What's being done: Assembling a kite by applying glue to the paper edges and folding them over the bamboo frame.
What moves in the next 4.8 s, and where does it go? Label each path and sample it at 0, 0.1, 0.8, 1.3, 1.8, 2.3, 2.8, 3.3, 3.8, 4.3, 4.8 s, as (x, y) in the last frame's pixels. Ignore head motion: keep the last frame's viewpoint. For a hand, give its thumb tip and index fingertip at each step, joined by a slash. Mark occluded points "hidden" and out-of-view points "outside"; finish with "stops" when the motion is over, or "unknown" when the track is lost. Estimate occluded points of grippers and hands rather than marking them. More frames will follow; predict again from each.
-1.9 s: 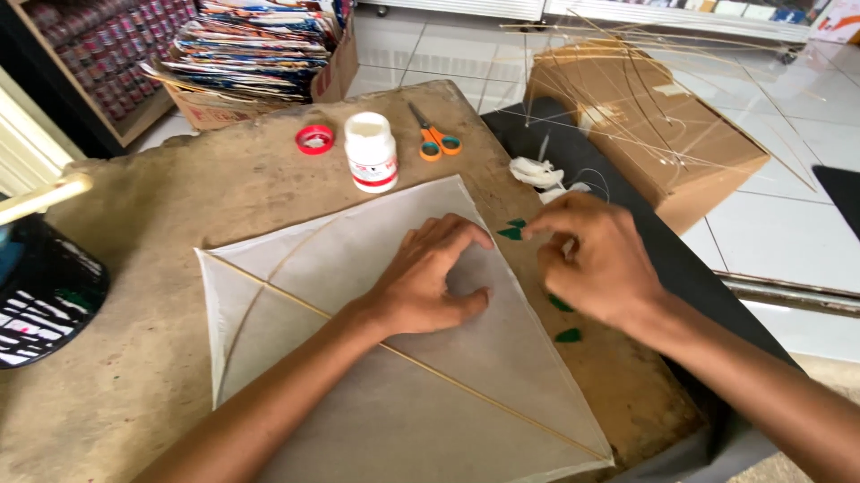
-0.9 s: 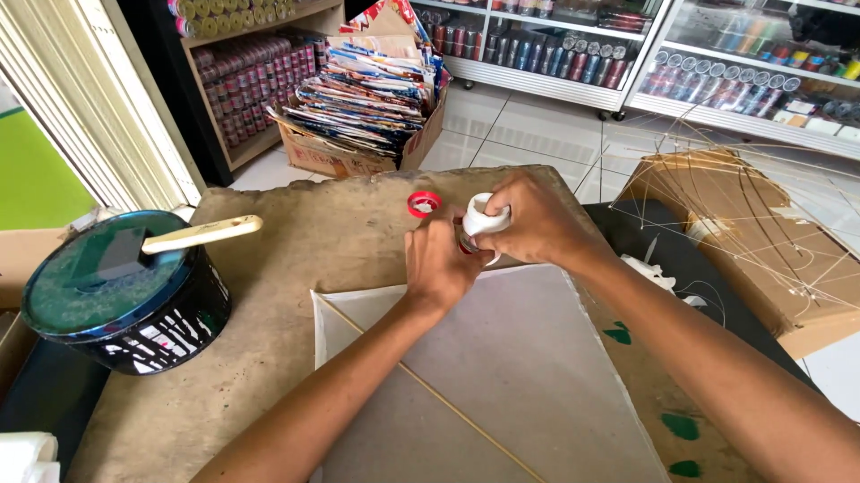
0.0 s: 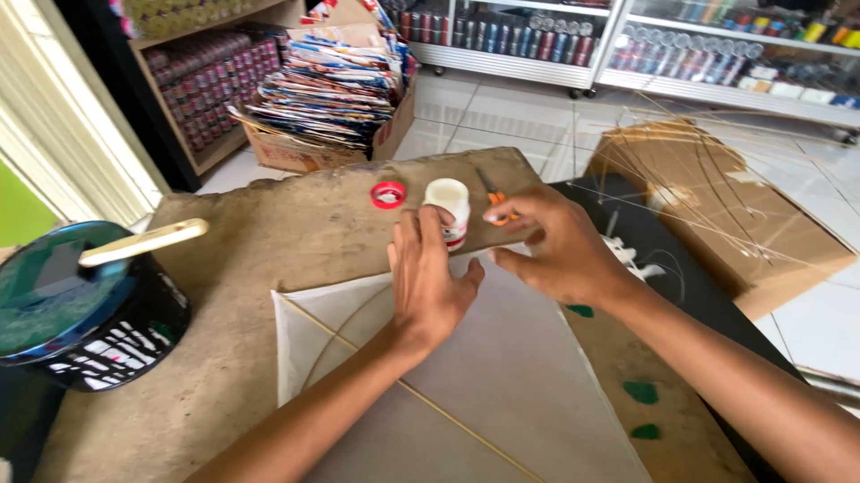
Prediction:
left hand: (474, 268)/(451, 225) (491, 287)/(485, 256) (547, 378)/(580, 363) (544, 376)/(573, 366) (542, 376)/(571, 366) (538, 375)/(578, 366) (501, 289)/(489, 278) (452, 242)/(414, 196) (453, 239)/(415, 195) (454, 243)/(420, 200) (520, 344)/(541, 327)
right hand: (497, 259)/(493, 219) (535, 273)/(521, 242) (647, 436)/(597, 393) (642, 449)/(599, 399) outside/(626, 454) (702, 459)/(649, 433) (550, 269)/(537, 242) (438, 230)/(442, 201) (439, 230)/(445, 211) (447, 233)/(451, 199) (571, 318)/(544, 281)

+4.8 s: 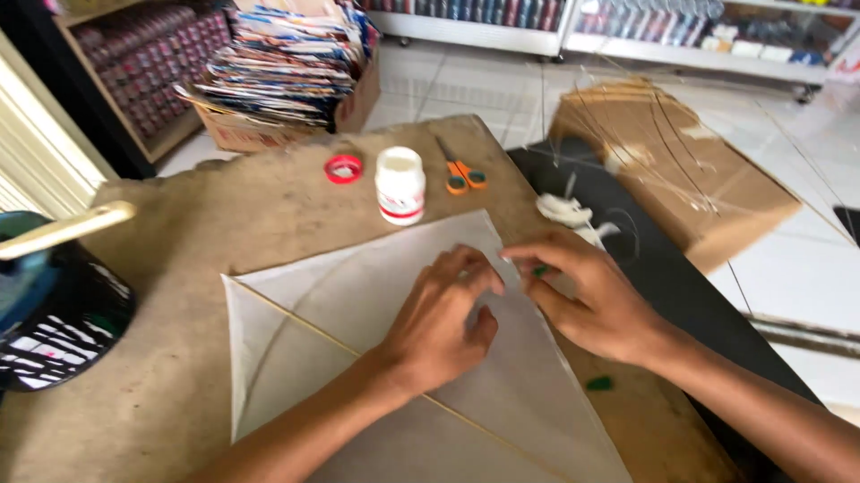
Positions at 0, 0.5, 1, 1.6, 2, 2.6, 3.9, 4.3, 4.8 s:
left hand: (481, 312)/(501, 295) (516, 371)/(555, 357) (524, 384)/(552, 364) (545, 426)/(542, 394) (530, 409)/(552, 370) (525, 412)/(559, 365) stops
right hand: (529, 283)/(501, 249) (635, 408)/(578, 379) (609, 421)/(571, 377) (594, 416)/(567, 366) (601, 406)/(574, 359) (633, 407)/(580, 382) (648, 450)/(594, 430) (651, 423)/(591, 400) (661, 449)/(626, 455)

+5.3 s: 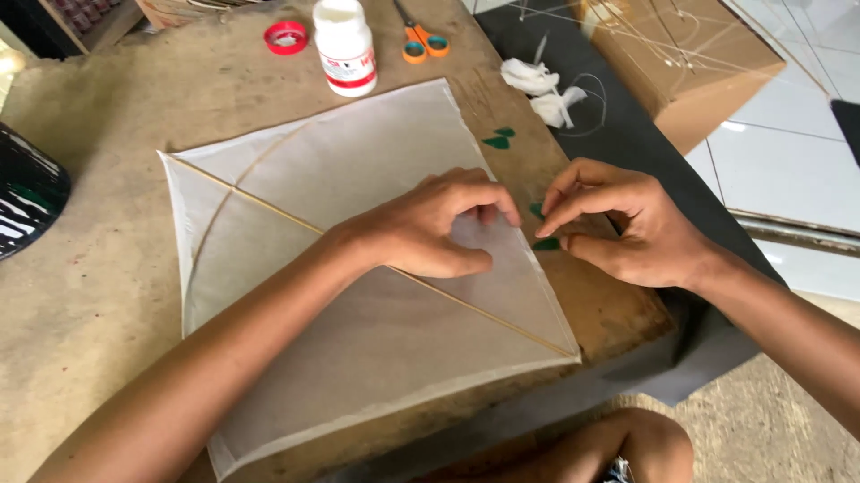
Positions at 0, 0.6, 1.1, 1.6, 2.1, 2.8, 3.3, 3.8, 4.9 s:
white glue jar with red label: (345, 48) (336, 27) (339, 26) (348, 32) stops
left hand: (476, 261)/(508, 228) (353, 87)/(313, 64) (356, 61)/(295, 2) (357, 72)/(301, 1) (351, 111)/(338, 77) (336, 96)/(334, 77) (341, 94)/(331, 71) (354, 100)/(341, 78) (341, 104)/(338, 78)
right hand: (572, 245)/(545, 243) (417, 55)/(408, 19) (332, 50)/(340, 12) (347, 54)/outside (420, 79)/(404, 37) (352, 72)/(377, 5) (386, 93)/(385, 29) (388, 89)/(373, 30) (404, 74)/(394, 14)

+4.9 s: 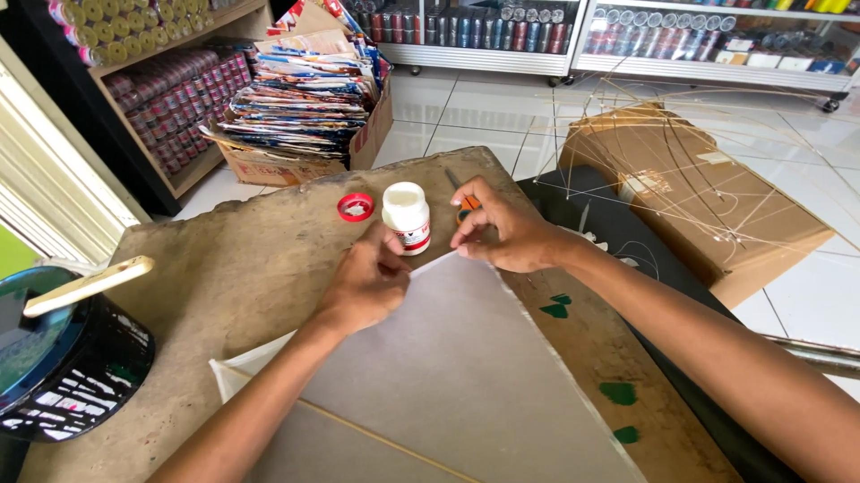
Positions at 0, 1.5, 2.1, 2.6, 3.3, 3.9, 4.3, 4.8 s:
white paper kite with bamboo frame: (410, 423) (402, 457) stops
left hand: (404, 277)/(401, 254) outside/(557, 436) outside/(565, 444) outside/(567, 444) outside/(578, 445) outside/(583, 448) outside/(580, 450) outside/(582, 448)
right hand: (462, 253)/(453, 206) (577, 368)/(559, 344) (648, 469)/(616, 436) (665, 473)/(617, 451) outside/(617, 467) outside/(597, 461) outside/(597, 465) outside

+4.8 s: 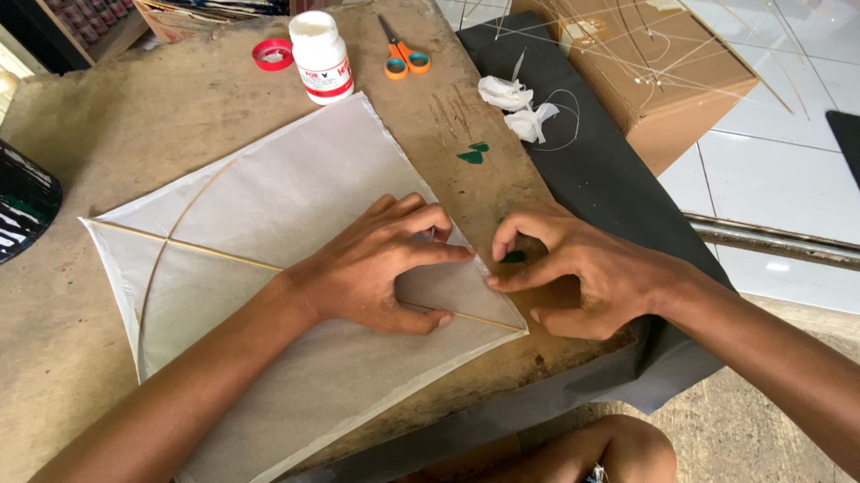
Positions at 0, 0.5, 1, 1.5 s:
right hand: (545, 309)/(491, 300) (550, 306)/(491, 296) (556, 308)/(514, 308) (523, 321)/(487, 292)

